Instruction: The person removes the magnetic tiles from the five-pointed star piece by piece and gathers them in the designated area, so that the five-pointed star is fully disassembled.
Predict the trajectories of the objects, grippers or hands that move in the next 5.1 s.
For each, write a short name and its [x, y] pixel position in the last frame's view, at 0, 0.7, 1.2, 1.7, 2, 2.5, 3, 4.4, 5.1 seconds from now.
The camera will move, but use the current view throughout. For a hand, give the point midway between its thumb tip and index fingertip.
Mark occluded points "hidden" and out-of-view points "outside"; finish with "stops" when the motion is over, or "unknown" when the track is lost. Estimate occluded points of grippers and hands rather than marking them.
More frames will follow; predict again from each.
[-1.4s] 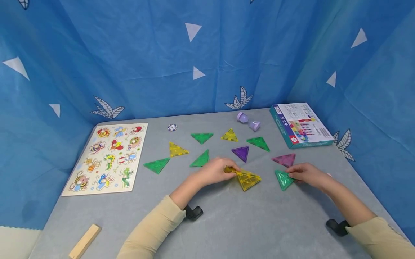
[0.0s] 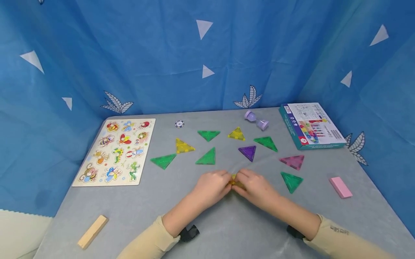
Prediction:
yellow triangular magnetic tile: hidden [249, 178] [260, 175] [261, 169] stops
purple triangular magnetic tile: hidden [240, 187] [240, 187] [240, 187] [240, 187] [239, 185] [245, 183] [229, 160] [229, 160]
yellow triangular magnetic tile: hidden hidden hidden hidden hidden hidden hidden [231, 181] [228, 153]
yellow triangular magnetic tile: [233, 181] [234, 178] [235, 179] [235, 179] [235, 180] [232, 180] [231, 179] [225, 183] [219, 186]
right hand: [234, 188] [255, 167] [272, 160] [264, 157] [242, 177] [238, 185] [248, 185] [233, 184] [233, 158]

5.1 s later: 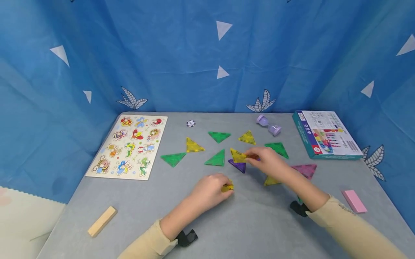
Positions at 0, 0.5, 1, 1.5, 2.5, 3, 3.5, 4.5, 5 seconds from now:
yellow triangular magnetic tile: [238, 156] [189, 172] [185, 175] stops
yellow triangular magnetic tile: hidden hidden hidden hidden [236, 179] [246, 186] [253, 186] stops
yellow triangular magnetic tile: [228, 188] [228, 189] [228, 189] [228, 188] [223, 189] [222, 189] [223, 189] [189, 183] [175, 194]
left hand: [233, 191] [233, 193] [233, 193] [232, 192] [220, 193] [221, 193] [220, 193] [186, 179] [167, 192]
right hand: [242, 161] [192, 168] [191, 158] [229, 187] [242, 182] [254, 182] [256, 181] [215, 190] [209, 188]

